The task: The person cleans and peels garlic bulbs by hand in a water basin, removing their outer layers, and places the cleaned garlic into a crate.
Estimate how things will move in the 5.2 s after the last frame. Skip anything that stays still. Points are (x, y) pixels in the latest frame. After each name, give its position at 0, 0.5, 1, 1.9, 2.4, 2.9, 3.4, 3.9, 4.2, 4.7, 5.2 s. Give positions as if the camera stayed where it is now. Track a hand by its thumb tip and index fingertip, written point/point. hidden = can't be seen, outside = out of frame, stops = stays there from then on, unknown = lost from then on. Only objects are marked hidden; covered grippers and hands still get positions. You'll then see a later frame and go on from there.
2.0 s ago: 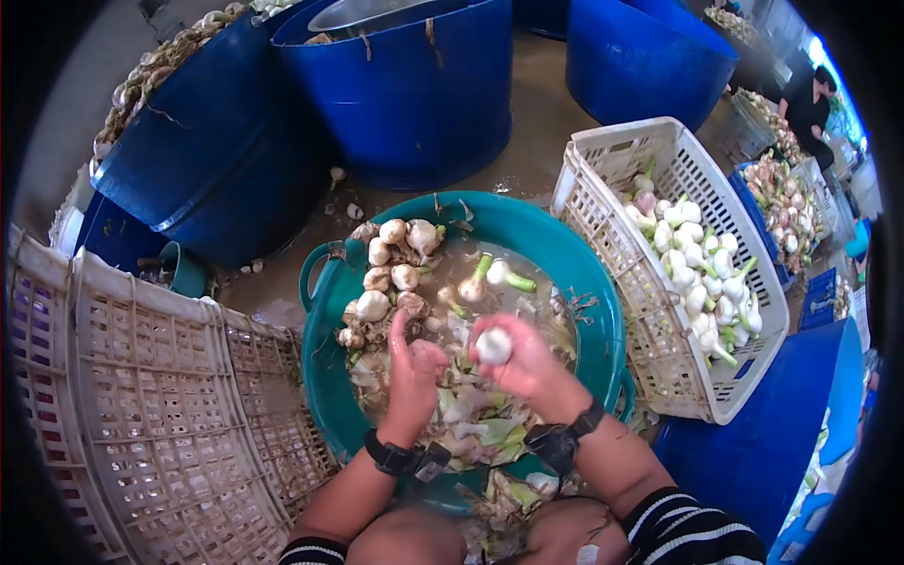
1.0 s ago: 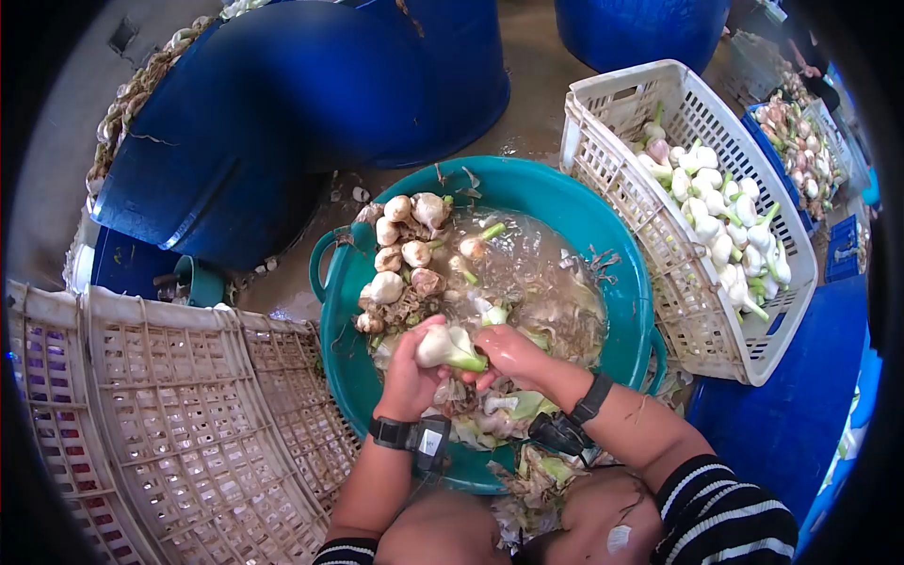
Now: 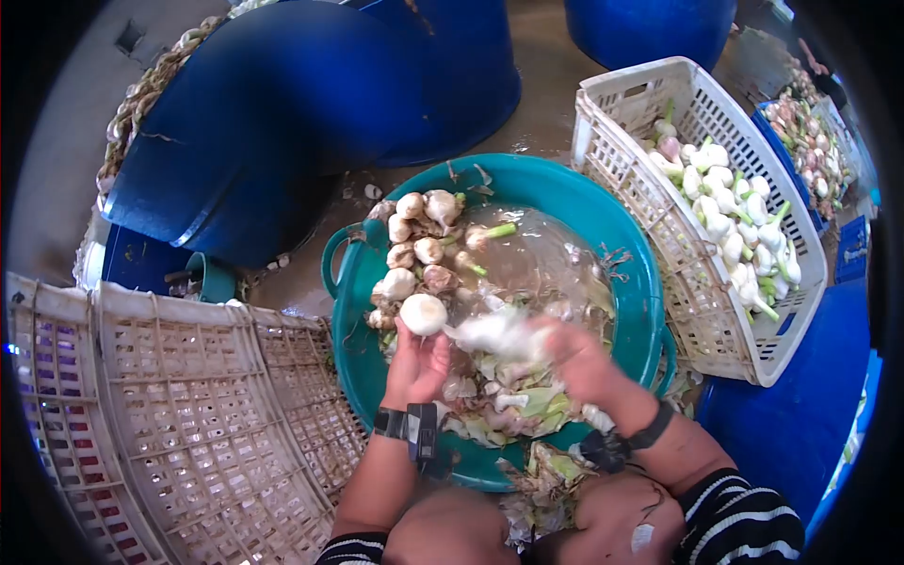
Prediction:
garlic bulb with thick green stem: (422, 314) (439, 336) (699, 222) hidden hidden hidden hidden hidden hidden hidden hidden
small garlic bulb: (465, 260) (465, 260) (465, 260) (478, 315) (432, 303) (473, 318) (529, 302) hidden hidden hidden hidden
garlic bulb with green stem: (477, 237) (477, 237) (477, 237) (477, 237) (477, 237) (477, 237) (477, 237) (494, 247) (435, 335) (459, 368) (486, 329)
left hand: (404, 314)/(430, 309) (426, 324)/(441, 324) (440, 284)/(461, 236) (471, 322)/(470, 296) (425, 310)/(430, 300) (469, 320)/(463, 317) (432, 304)/(439, 291) (432, 311)/(442, 310) (421, 306)/(443, 309) (458, 337)/(471, 329) (471, 338)/(468, 308)
right hand: (546, 330)/(528, 324) (495, 338)/(490, 316) (482, 267)/(482, 272) (489, 314)/(483, 313) (508, 329)/(496, 329) (491, 329)/(495, 322) (569, 247)/(508, 267) (497, 251)/(501, 247) (457, 342)/(471, 341) (486, 351)/(489, 364) (510, 324)/(499, 326)

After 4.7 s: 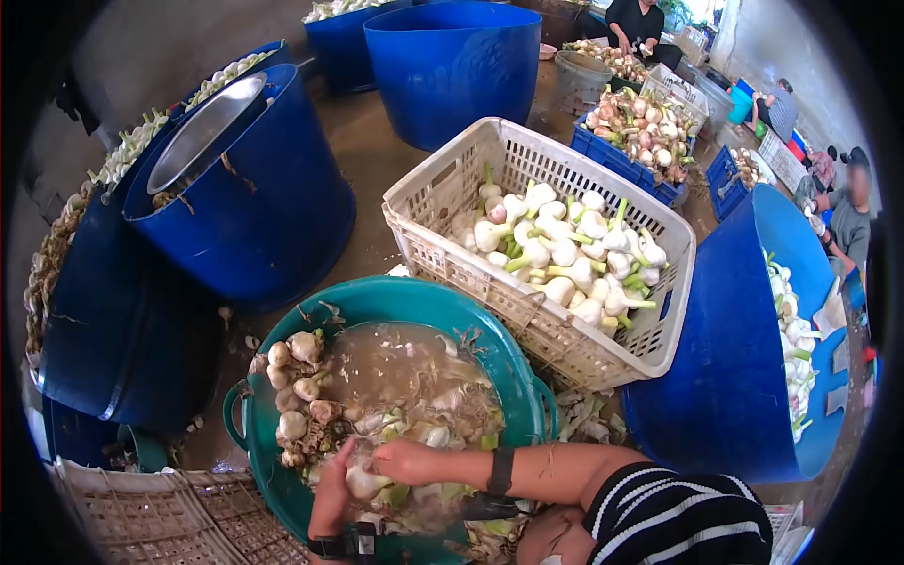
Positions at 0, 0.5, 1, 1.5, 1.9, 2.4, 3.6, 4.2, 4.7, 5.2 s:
garlic bulb with green stem: (363, 480) (366, 444) (300, 465) (492, 177) hidden hidden hidden hidden hidden hidden
garlic bulb with green stem: (323, 411) (323, 411) (323, 411) (322, 411) (335, 426) (347, 444) (358, 450) hidden hidden hidden
garlic bulb with green stem: hidden hidden hidden hidden hidden hidden (337, 419) (340, 415) (335, 454) (346, 451)
left hand: (346, 457)/(358, 446) (354, 456)/(342, 433) (282, 458)/(303, 456) (333, 419)/(304, 401) (330, 429)/(320, 411) (325, 435)/(336, 424) (298, 442)/(321, 437) (314, 438)/(313, 435) (314, 440)/(329, 434) (325, 442)/(340, 435)
right hand: (374, 460)/(383, 470) (377, 435)/(371, 439) (404, 419)/(393, 417) (380, 323)/(339, 349) (354, 434)/(361, 434) (360, 431)/(365, 441) (375, 415)/(370, 420) (344, 426)/(340, 400) (348, 461)/(358, 460) (361, 447)/(368, 454)

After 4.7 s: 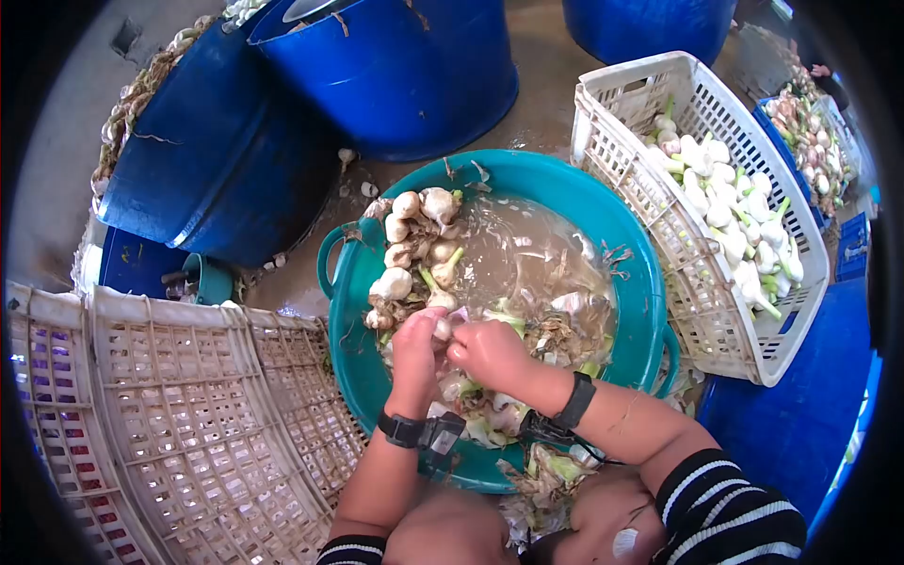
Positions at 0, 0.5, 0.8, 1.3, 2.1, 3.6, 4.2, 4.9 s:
garlic bulb with green stem: (442, 331) (455, 331) (464, 343) (403, 303) (448, 325) (792, 408) hidden hidden
garlic bulb with long green stem: (441, 301) (441, 301) (441, 301) (441, 301) (441, 301) (463, 324) (463, 339) (449, 320)
left hand: (428, 307)/(446, 306) (438, 314)/(458, 310) (472, 342)/(472, 310) (390, 311)/(402, 303) (415, 322)/(425, 327) (453, 310)/(463, 295) (442, 318)/(469, 311) (429, 317)/(424, 305)
right hand: (455, 343)/(464, 345) (474, 331)/(477, 342) (482, 323)/(478, 321) (536, 328)/(521, 318) (485, 341)/(494, 342) (497, 335)/(496, 327) (486, 337)/(482, 353) (486, 365)/(479, 364)

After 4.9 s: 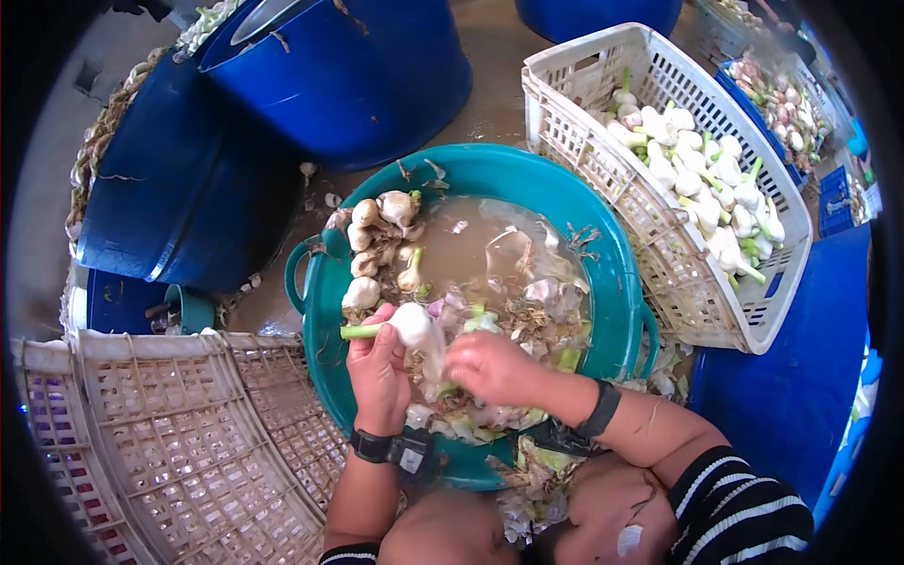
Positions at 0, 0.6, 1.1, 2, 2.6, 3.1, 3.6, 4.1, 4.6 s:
garlic bulb with long green stem: (411, 323) (411, 326) (424, 332) (424, 348) (423, 345) (420, 349) (463, 322) hidden hidden
garlic bulb with pale stem: (410, 278) (410, 278) (410, 278) (410, 278) (410, 278) (410, 278) (410, 278) (415, 259) (411, 344)
left hand: (390, 323)/(386, 311) (387, 318)/(403, 324) (399, 327)/(413, 329) (404, 337)/(423, 338) (405, 339)/(422, 336) (396, 342)/(414, 341) (378, 336)/(411, 334) (470, 370)/(450, 364) (401, 323)/(409, 335)
right hand: (454, 365)/(448, 365) (432, 327)/(429, 317) (450, 334)/(449, 332) (462, 328)/(468, 324) (471, 341)/(477, 334) (477, 317)/(470, 316) (488, 276)/(450, 298) (424, 281)/(421, 278) (421, 355)/(437, 356)

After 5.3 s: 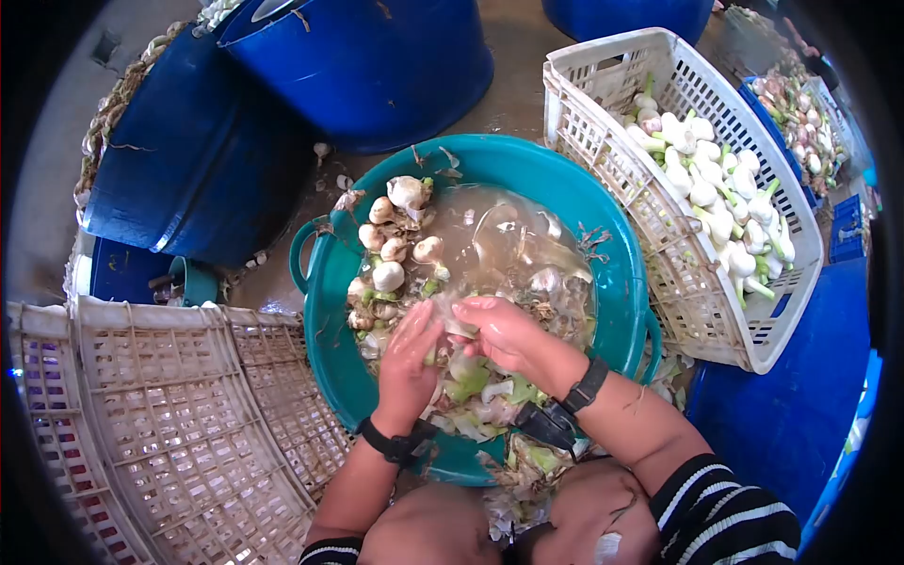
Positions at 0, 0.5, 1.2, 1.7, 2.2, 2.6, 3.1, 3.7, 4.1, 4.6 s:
garlic bulb with pale stem: (444, 319) (371, 324) (535, 301) hidden hidden hidden hidden hidden hidden hidden
large white garlic bulb: (388, 275) (388, 275) (377, 280) (409, 324) (437, 346) (390, 313) (410, 343) (447, 286) hidden hidden
tan garlic bulb: (428, 250) (428, 250) (428, 250) (428, 250) (428, 250) (428, 250) (428, 250) (428, 250) (439, 250) (396, 318)
left hand: (438, 339)/(434, 306) (353, 317)/(369, 313) (395, 285)/(385, 279) (389, 303)/(412, 303) (439, 340)/(442, 315) (384, 319)/(384, 311) (395, 321)/(393, 322) (358, 312)/(380, 306) (475, 353)/(462, 343) (404, 303)/(407, 301)
right hand: (453, 305)/(443, 313) (486, 291)/(478, 273) (576, 249)/(491, 258) (441, 340)/(449, 336) (453, 322)/(455, 327) (451, 364)/(445, 354) (430, 346)/(428, 339) (501, 231)/(442, 257) (433, 251)/(439, 266) (423, 344)/(434, 342)

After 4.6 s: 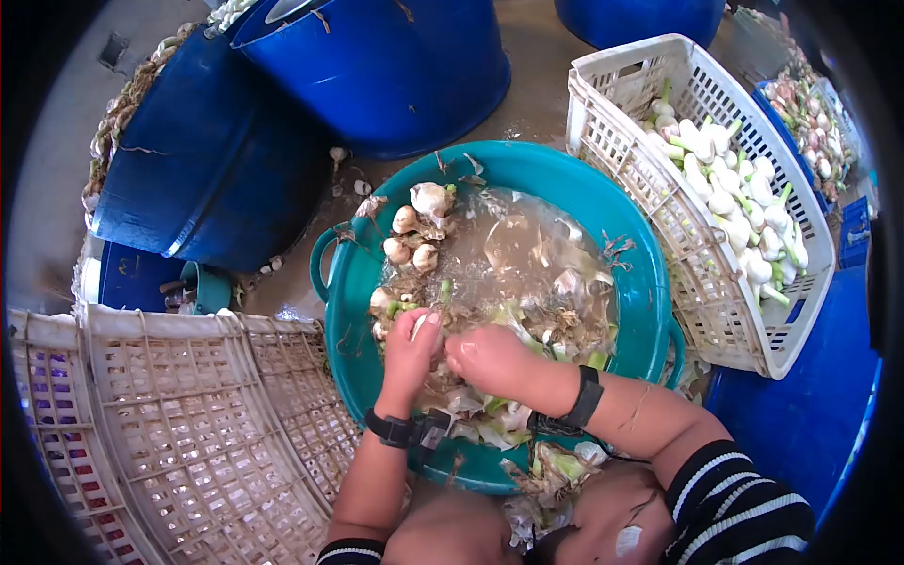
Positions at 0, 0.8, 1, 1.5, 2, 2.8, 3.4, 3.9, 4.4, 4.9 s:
tan garlic bulb: (424, 328) (448, 347) (459, 334) (385, 336) (693, 170) hidden hidden hidden hidden hidden
brownish garlic bulb: hidden hidden hidden hidden (438, 324) (436, 336) (452, 343) (466, 327) (404, 334) (438, 361)
left hand: (433, 314)/(434, 311) (466, 345)/(467, 319) (458, 360)/(467, 325) (370, 327)/(385, 321) (455, 332)/(445, 322) (432, 325)/(439, 319) (431, 333)/(451, 305) (463, 352)/(472, 327) (382, 325)/(390, 320) (421, 332)/(434, 330)
right hand: (453, 355)/(463, 352) (473, 331)/(475, 341) (479, 309)/(468, 321) (581, 245)/(556, 240) (570, 185)/(502, 197) (458, 361)/(473, 357) (477, 335)/(476, 351) (482, 317)/(476, 329) (518, 359)/(517, 338) (514, 352)/(506, 338)

